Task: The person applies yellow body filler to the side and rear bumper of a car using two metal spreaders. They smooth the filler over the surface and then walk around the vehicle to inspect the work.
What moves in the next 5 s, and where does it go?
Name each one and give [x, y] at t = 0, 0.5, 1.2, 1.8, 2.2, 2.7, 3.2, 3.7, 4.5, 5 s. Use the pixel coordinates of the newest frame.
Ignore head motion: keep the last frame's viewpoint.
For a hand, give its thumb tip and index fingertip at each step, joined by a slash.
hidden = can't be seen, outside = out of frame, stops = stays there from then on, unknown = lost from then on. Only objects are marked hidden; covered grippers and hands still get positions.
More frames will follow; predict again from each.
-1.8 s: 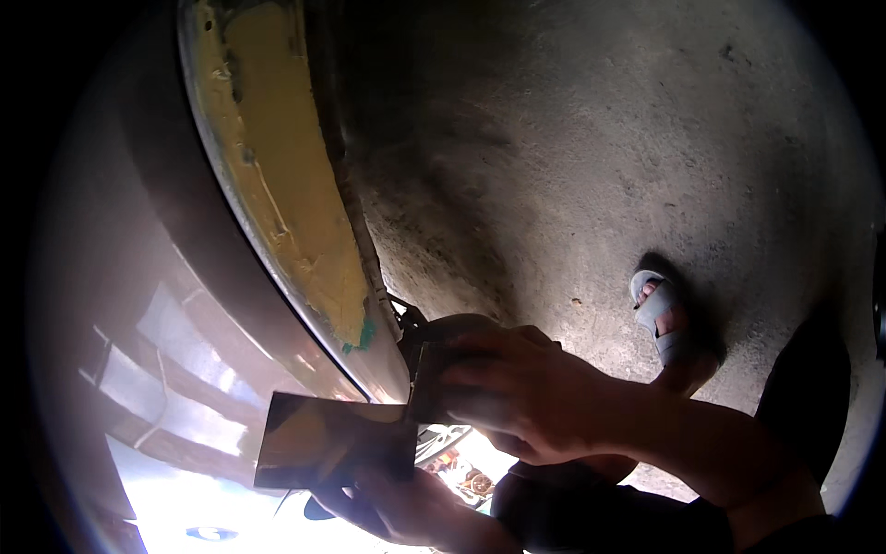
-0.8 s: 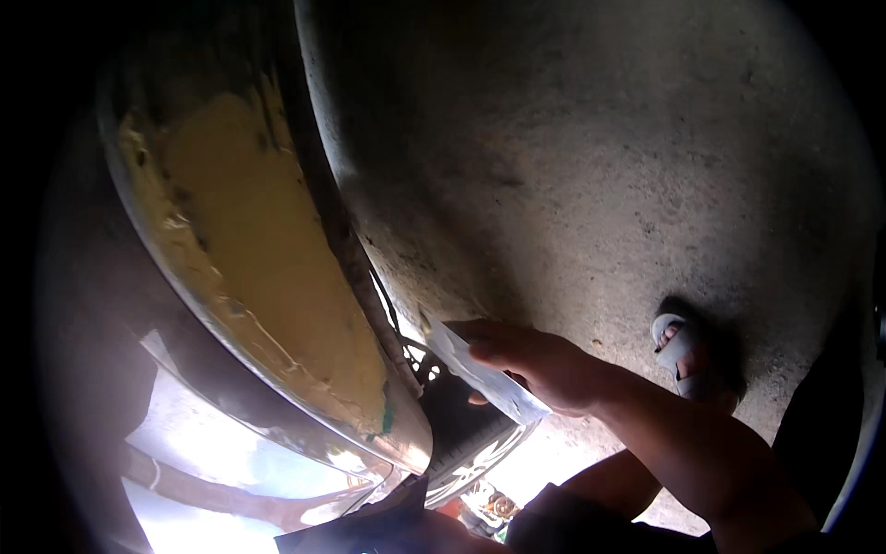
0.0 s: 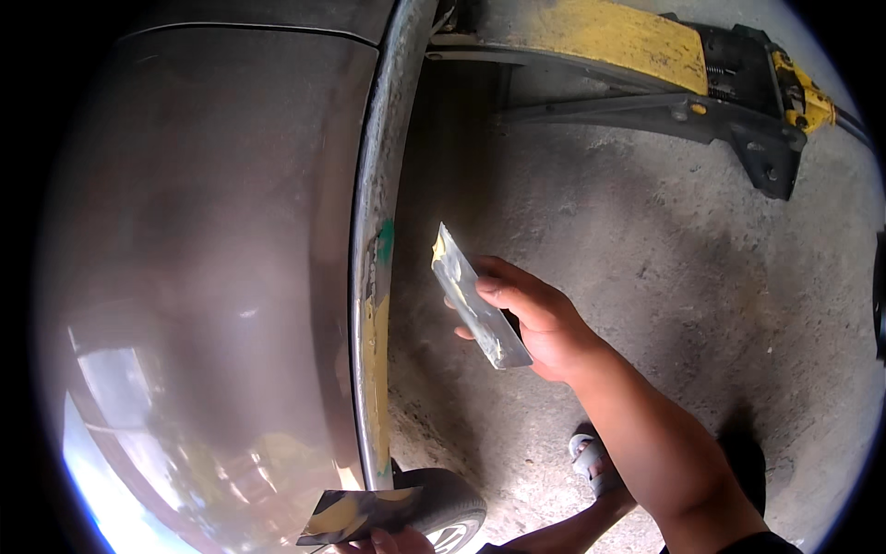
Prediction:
dark rectangular metal spreader: [359, 515] [363, 508] hidden hidden [394, 489] [407, 495] [427, 521] [489, 485] [479, 458] [386, 497]
filler-smeared metal spreader: [478, 301] [451, 275] [438, 267] [416, 287] [452, 350] [493, 470] [528, 510] [529, 466] [522, 427] [474, 308]
right hand: [485, 281]/[457, 263] [450, 246]/[424, 236] [433, 242]/[415, 231] [407, 247]/[393, 239] [477, 379]/[453, 337] [532, 498]/[505, 482] [545, 502]/[533, 474] [571, 473]/[551, 446] [544, 469]/[525, 452] [477, 271]/[444, 285]

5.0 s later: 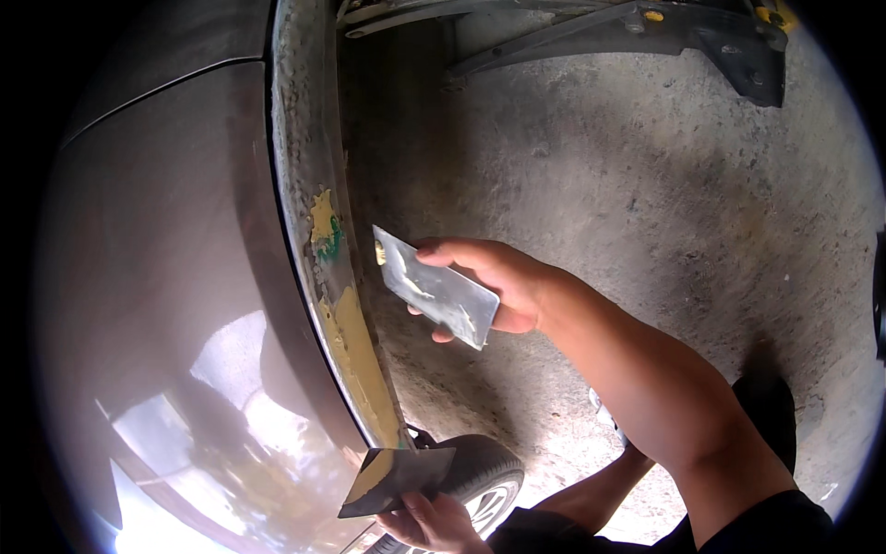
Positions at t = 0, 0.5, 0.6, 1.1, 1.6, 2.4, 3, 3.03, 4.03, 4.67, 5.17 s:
dark rectangular metal spreader: [397, 481] [405, 482] [406, 484] [403, 491] [405, 488] [404, 486] outside outside hidden hidden hidden
filler-smeared metal spreader: [433, 288] [385, 247] [377, 254] [339, 285] [382, 252] [464, 479] outside [593, 553] hidden hidden hidden
left hand: [403, 494]/[365, 485] [412, 501]/[370, 494] [412, 501]/[369, 494] [418, 508]/[375, 506] [416, 509]/[370, 504] [410, 507]/[375, 479] outside/[470, 534] outside/[470, 541] unknown
right hand: [424, 253]/[403, 269] [358, 195]/[353, 232] [347, 201]/[344, 236] [318, 256]/[320, 287] [354, 216]/[350, 247] [509, 511]/[469, 495] outside/[571, 543] [588, 548]/[576, 529] unknown

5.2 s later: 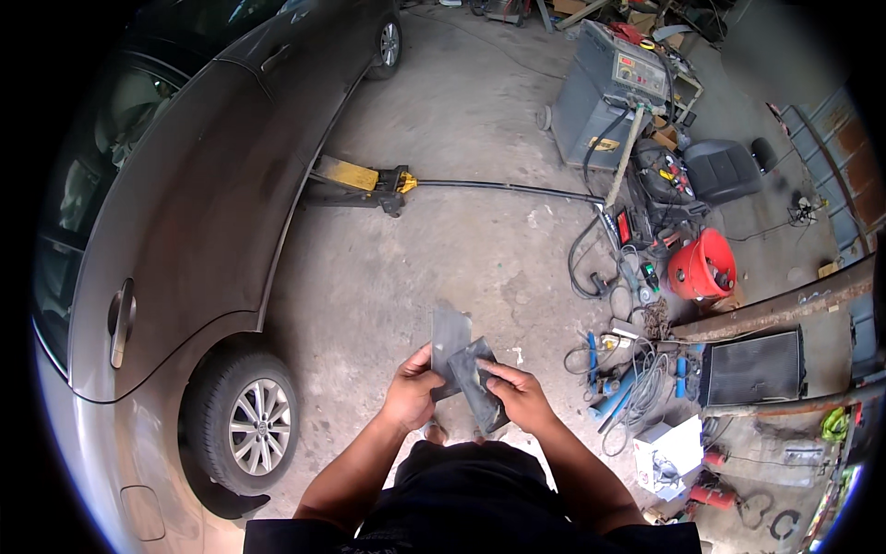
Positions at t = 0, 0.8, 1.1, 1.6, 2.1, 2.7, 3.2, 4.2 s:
dark rectangular metal spreader: [448, 349] [446, 341] [460, 365] [441, 377] [440, 367] [423, 358] [435, 363] [463, 362]
filler-smeared metal spreader: [479, 384] [493, 403] [506, 355] [537, 308] [509, 366] [505, 362] [499, 349] [486, 389]
left hand: [445, 375]/[453, 339] [445, 366]/[438, 327] [458, 387]/[462, 355] [440, 383]/[430, 366] [440, 376]/[427, 359] [422, 366]/[408, 350] [437, 370]/[426, 358] [456, 378]/[444, 364]
right hand: [488, 384]/[476, 366] [503, 400]/[490, 380] [517, 348]/[505, 329] [538, 323]/[543, 297] [498, 385]/[489, 365] [492, 382]/[479, 359] [482, 370]/[468, 361] [473, 404]/[481, 378]

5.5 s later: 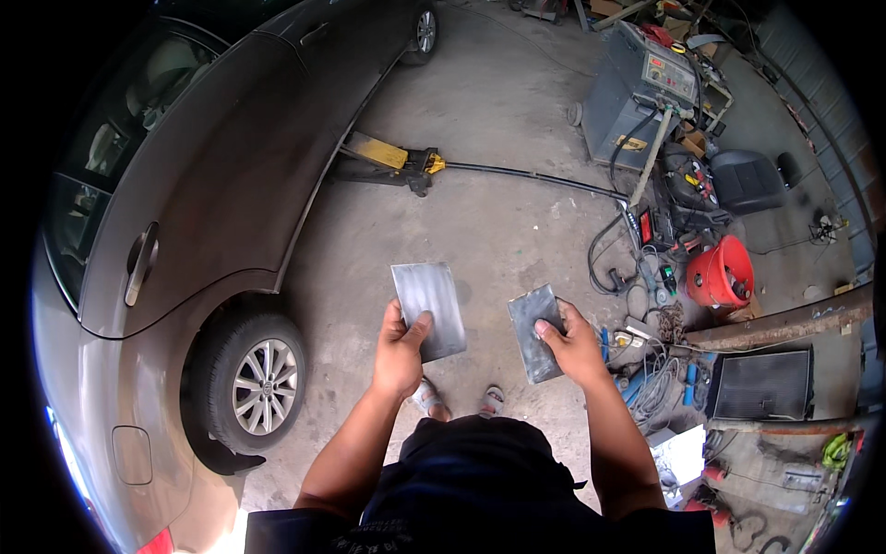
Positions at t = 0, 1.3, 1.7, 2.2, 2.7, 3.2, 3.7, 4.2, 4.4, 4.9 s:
dark rectangular metal spreader: [429, 312] [358, 309] [376, 310] [440, 280] [421, 312] [438, 283] [488, 279] [472, 278] [467, 291] [485, 295]
filler-smeared metal spreader: [537, 334] [417, 317] [425, 258] [480, 293] [477, 248] [492, 298] [523, 267] [544, 250] [537, 253] [535, 240]
left hand: [427, 318]/[423, 299] [346, 291]/[377, 295] [367, 295]/[400, 300] [441, 295]/[423, 255] [419, 315]/[399, 305] [447, 287]/[424, 272] [493, 281]/[474, 259] [474, 282]/[466, 270] [467, 296]/[456, 280] [491, 289]/[475, 281]
right hand: [540, 325]/[549, 304] [421, 306]/[416, 286] [430, 250]/[421, 228] [485, 288]/[470, 274] [488, 256]/[478, 237] [501, 291]/[491, 284] [521, 253]/[515, 259] [544, 235]/[552, 233] [546, 257]/[540, 241] [535, 253]/[522, 247]

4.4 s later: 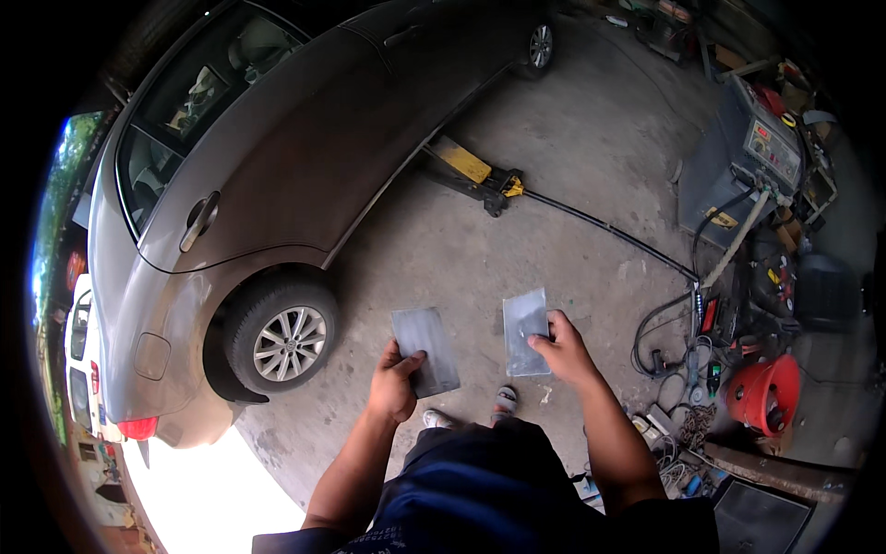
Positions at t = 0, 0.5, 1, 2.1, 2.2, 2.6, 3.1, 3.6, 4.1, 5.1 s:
dark rectangular metal spreader: [425, 350] [443, 359] [424, 347] [402, 352] [402, 353] [397, 348] [410, 346] [395, 355] [332, 405] [295, 482]
filler-smeared metal spreader: [526, 332] [510, 325] [493, 346] [477, 361] [469, 360] [470, 349] [481, 337] [467, 402] [400, 422] [281, 466]
left hand: [422, 356]/[420, 336] [448, 357]/[442, 341] [424, 342]/[422, 328] [408, 353]/[391, 332] [408, 351]/[389, 333] [405, 347]/[389, 326] [419, 346]/[408, 323] [399, 356]/[395, 331] [338, 406]/[329, 391] [273, 465]/[288, 459]
right hand: [532, 339]/[535, 320] [501, 340]/[496, 326] [482, 359]/[474, 342] [466, 371]/[458, 354] [459, 369]/[451, 349] [459, 364]/[448, 341] [472, 359]/[460, 341] [466, 394]/[460, 390] [396, 417]/[417, 404] [273, 464]/[272, 462]

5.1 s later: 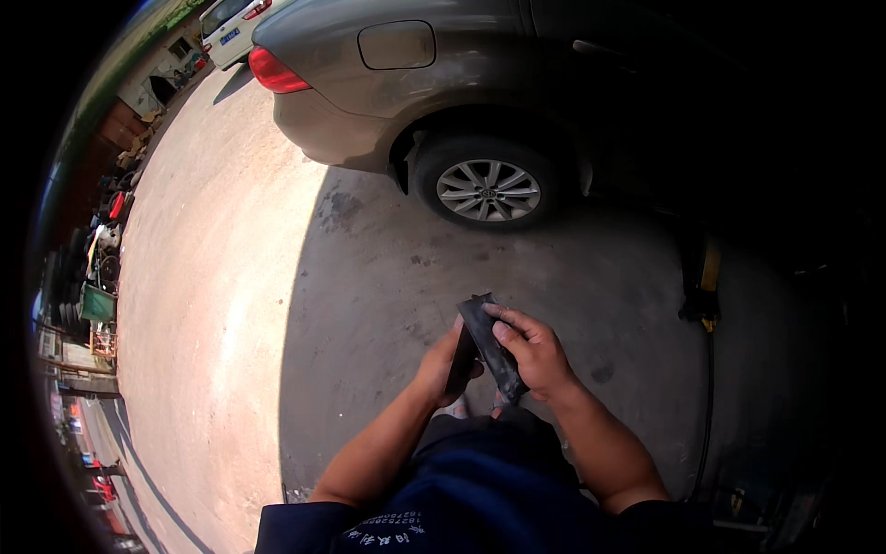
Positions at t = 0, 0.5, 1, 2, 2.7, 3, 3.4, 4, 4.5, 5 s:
dark rectangular metal spreader: [461, 360] [358, 332] [220, 321] [214, 226] [189, 170] [198, 141] [205, 113] [223, 90] [260, 58] [292, 33]
filler-smeared metal spreader: [491, 348] [408, 347] [265, 346] [212, 198] [201, 162] [215, 133] [230, 105] [241, 78] [268, 50] [303, 22]
left hand: [456, 318]/[482, 335] [359, 323]/[333, 305] [206, 327]/[223, 300] [207, 220]/[220, 217] [187, 169]/[189, 168] [196, 139]/[200, 137] [204, 112]/[207, 111] [220, 86]/[223, 91] [266, 50]/[267, 53] [298, 27]/[297, 30]
right hand: [491, 339]/[476, 325] [408, 332]/[395, 315] [261, 337]/[260, 324] [213, 194]/[209, 194] [206, 163]/[199, 162] [213, 129]/[217, 130] [228, 101]/[234, 102] [240, 76]/[247, 75] [265, 49]/[272, 48] [304, 19]/[309, 21]

